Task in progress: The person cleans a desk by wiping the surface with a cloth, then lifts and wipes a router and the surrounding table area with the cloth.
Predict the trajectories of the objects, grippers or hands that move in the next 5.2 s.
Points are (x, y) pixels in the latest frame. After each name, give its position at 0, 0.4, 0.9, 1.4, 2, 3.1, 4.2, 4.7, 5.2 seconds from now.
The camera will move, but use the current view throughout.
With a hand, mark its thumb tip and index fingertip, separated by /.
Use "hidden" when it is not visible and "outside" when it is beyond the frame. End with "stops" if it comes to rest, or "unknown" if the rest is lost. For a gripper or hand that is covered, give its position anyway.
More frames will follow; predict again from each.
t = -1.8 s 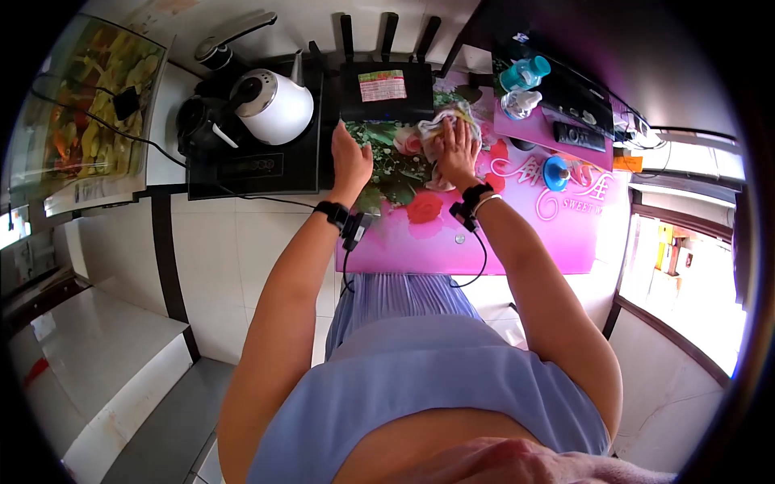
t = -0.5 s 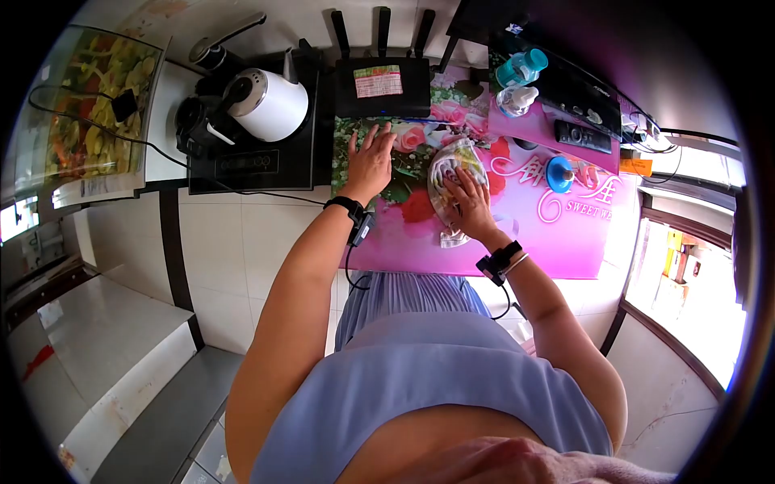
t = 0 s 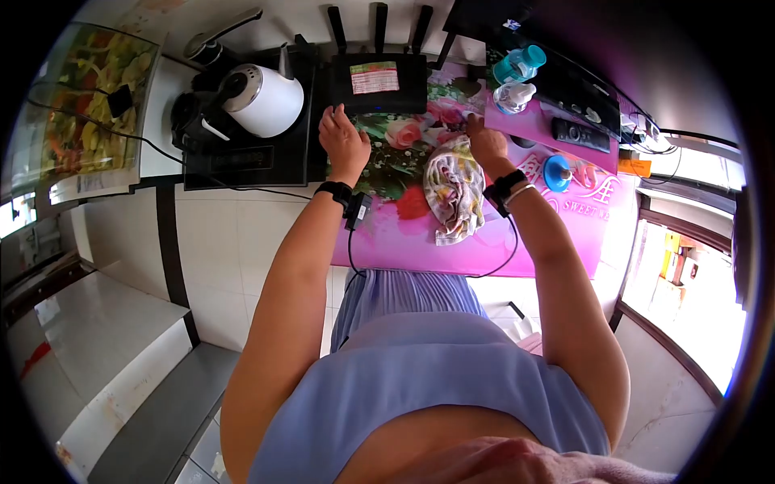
patterned cleaning cloth: (454, 190) (454, 190) (454, 190) (448, 135) (453, 85) hidden (360, 246) (358, 255) (351, 259)
black router with antennas: (379, 85) (379, 85) (381, 86) (380, 85) (379, 84) (368, 68) (382, 86) stops
small pink and green printed packet: (374, 77) (374, 77) (376, 79) (374, 79) (374, 77) (363, 62) (379, 80) stops
left hand: (358, 131)/(342, 106) (354, 109)/(329, 93) (333, 98)/(335, 100) (327, 92)/(341, 93) (326, 89)/(345, 93) (310, 78)/(333, 80) (333, 87)/(351, 91) (371, 115)/(336, 86) (361, 130)/(338, 87)
right hand: (474, 133)/(468, 123) (445, 118)/(447, 94) (446, 118)/(448, 97) (435, 143)/(447, 118) (436, 87)/(442, 69) (365, 87)/(365, 69) (348, 269)/(331, 263) (374, 282)/(355, 269) (350, 283)/(329, 276)

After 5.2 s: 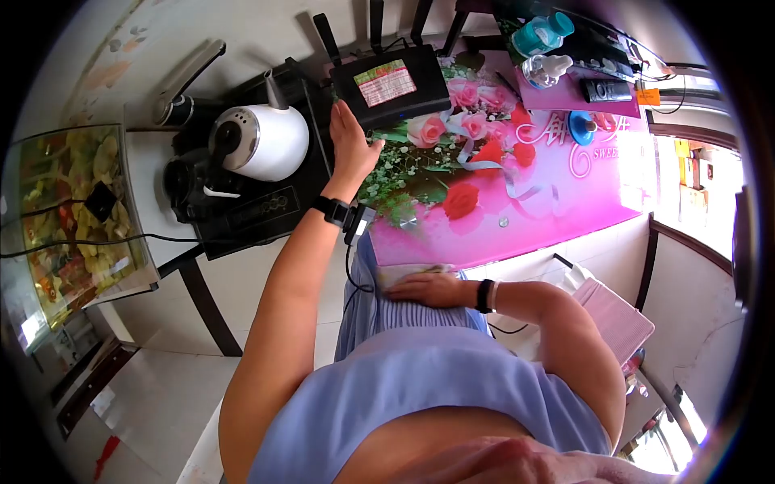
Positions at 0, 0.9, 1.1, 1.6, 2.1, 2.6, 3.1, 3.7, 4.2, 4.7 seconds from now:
patterned cleaning cloth: (412, 276) (436, 95) (417, 75) (427, 101) (450, 83) (396, 83) (379, 81) (333, 66) (337, 70) (381, 105)
small pink and green printed packet: (385, 82) (383, 82) (379, 81) (387, 107) (421, 148) (403, 156) stops
left hand: (381, 140)/(341, 101) (372, 128)/(329, 98) (378, 126)/(335, 98) (369, 123)/(336, 91) (406, 176)/(427, 135) (379, 120)/(336, 98) (379, 121)/(336, 99) (378, 121)/(336, 99) (379, 122)/(330, 101) (372, 125)/(337, 95)
right hand: (417, 299)/(393, 299) (445, 79)/(448, 54) (411, 63)/(413, 39) (441, 101)/(427, 74) (460, 82)/(455, 55) (412, 95)/(388, 78) (392, 89)/(366, 74) (341, 70)/(324, 64) (347, 79)/(329, 70) (375, 124)/(351, 122)

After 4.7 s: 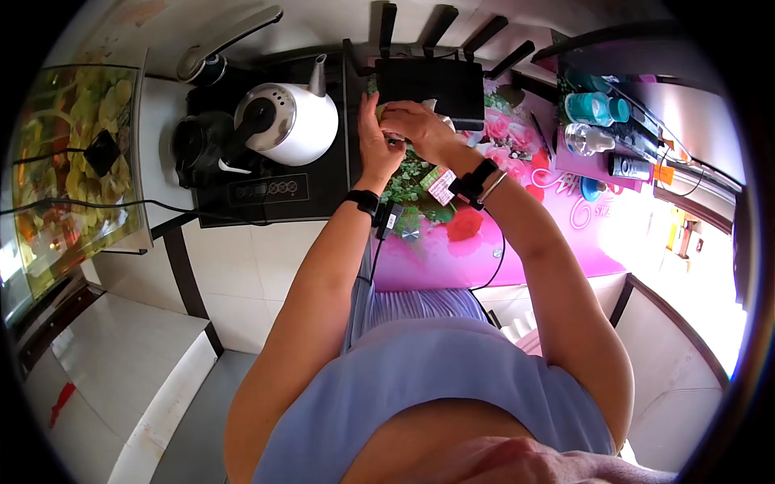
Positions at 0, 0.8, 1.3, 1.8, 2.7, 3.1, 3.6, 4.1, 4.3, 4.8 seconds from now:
patterned cleaning cloth: (418, 117) (486, 140) (404, 122) (439, 120) (409, 119) (456, 84) (466, 91) (466, 106) (464, 102) (428, 70)
left hand: (402, 133)/(378, 96) (386, 141)/(393, 97) (392, 134)/(385, 96) (386, 133)/(369, 106) (389, 130)/(363, 106) (394, 128)/(387, 97) (411, 127)/(390, 98) (410, 128)/(392, 97) (410, 128)/(387, 98) (410, 127)/(380, 97)
right hand: (406, 134)/(385, 127) (497, 146)/(483, 131) (405, 142)/(393, 130) (450, 141)/(439, 122) (398, 138)/(382, 126) (458, 84)/(451, 65) (468, 69)/(466, 55) (466, 88)/(460, 71) (459, 85)/(450, 68) (429, 75)/(426, 64)

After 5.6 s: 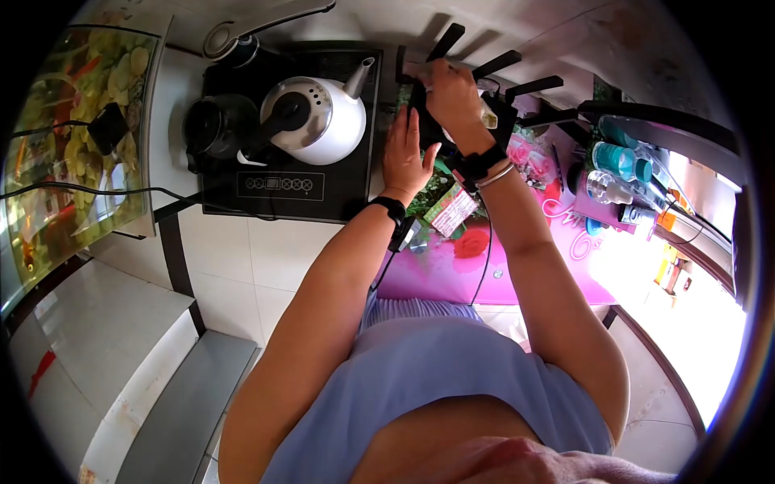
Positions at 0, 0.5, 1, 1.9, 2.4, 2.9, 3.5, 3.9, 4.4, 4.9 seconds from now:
patterned cleaning cloth: (454, 94) (441, 93) (440, 99) (417, 88) (404, 53) (434, 90) (474, 107) (452, 86) (452, 60) (445, 57)
left hand: (439, 144)/(415, 108) (439, 147)/(417, 113) (437, 146)/(417, 112) (415, 83)/(405, 67) (420, 82)/(406, 66) (399, 77)/(398, 65) (432, 78)/(425, 45) (444, 81)/(423, 50) (446, 80)/(420, 48) (448, 84)/(434, 58)
right hand: (429, 80)/(434, 71) (408, 100)/(405, 86) (411, 109)/(407, 97) (408, 89)/(411, 65) (400, 64)/(392, 42) (443, 66)/(453, 57) (491, 90)/(499, 98) (443, 75)/(452, 59) (448, 50)/(457, 39) (454, 28)/(460, 25)

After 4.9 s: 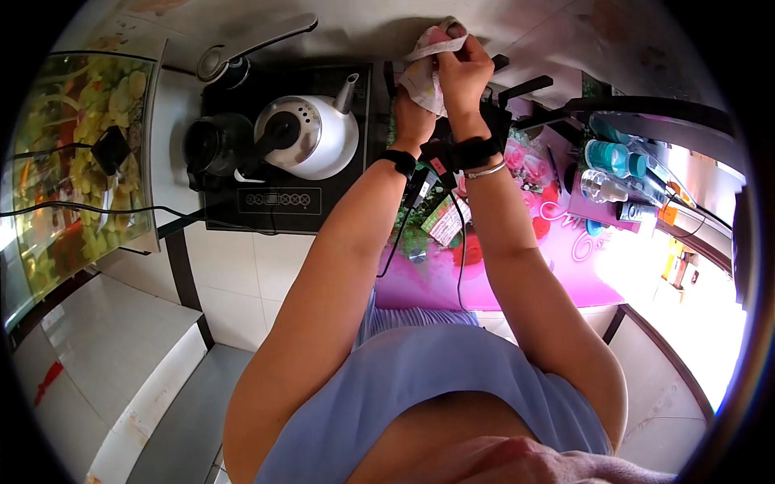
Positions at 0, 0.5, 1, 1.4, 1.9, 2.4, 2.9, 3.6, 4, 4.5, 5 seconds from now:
patterned cleaning cloth: (430, 67) (455, 67) (504, 132) (473, 121) (484, 87) (488, 79) (503, 127) (500, 113) (521, 85) (523, 113) (525, 160)
left hand: (438, 93)/(423, 68) (434, 92)/(422, 65) (424, 101)/(431, 67) (458, 101)/(456, 63) (463, 102)/(458, 66) (463, 99)/(460, 77) (464, 101)/(462, 70) (499, 111)/(496, 68) (491, 108)/(495, 77) (494, 106)/(497, 74) (505, 112)/(518, 95)
right hand: (437, 37)/(442, 34) (472, 52)/(474, 40) (529, 122)/(535, 112) (468, 86)/(477, 80) (497, 74)/(500, 60) (508, 56)/(502, 51) (523, 128)/(527, 118) (515, 93)/(517, 94) (536, 69)/(539, 71) (544, 113)/(544, 107) (551, 163)/(550, 154)

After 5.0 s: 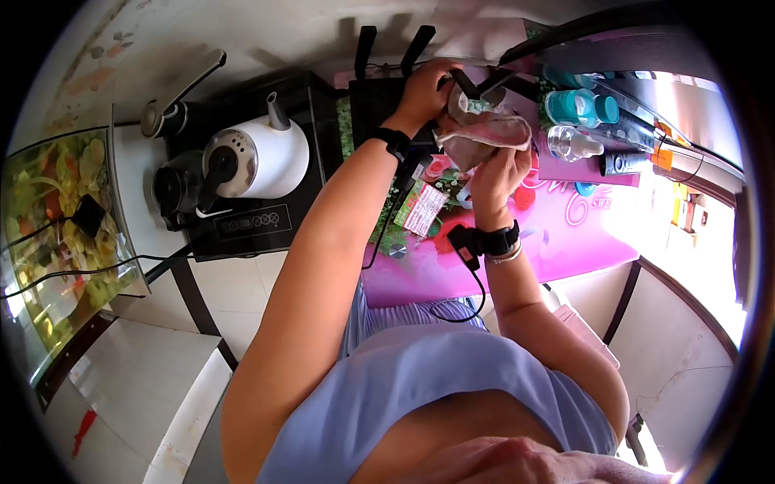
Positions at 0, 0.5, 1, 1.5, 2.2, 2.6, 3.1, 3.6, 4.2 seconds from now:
patterned cleaning cloth: (481, 131) (464, 109) (468, 103) (481, 98) (458, 144) (474, 139) (459, 129) (462, 128) (488, 181)
left hand: (454, 84)/(464, 63) (451, 85)/(461, 64) (455, 86)/(461, 65) (457, 85)/(464, 65) (469, 57)/(458, 56) (378, 83)/(355, 71) (372, 57)/(358, 62) (379, 69)/(350, 62) (421, 57)/(401, 65)
right hand: (511, 128)/(509, 118) (474, 92)/(489, 88) (494, 73)/(507, 71) (520, 84)/(513, 74) (459, 153)/(460, 123) (493, 139)/(496, 130) (477, 82)/(481, 100) (473, 86)/(489, 88) (505, 175)/(508, 170)

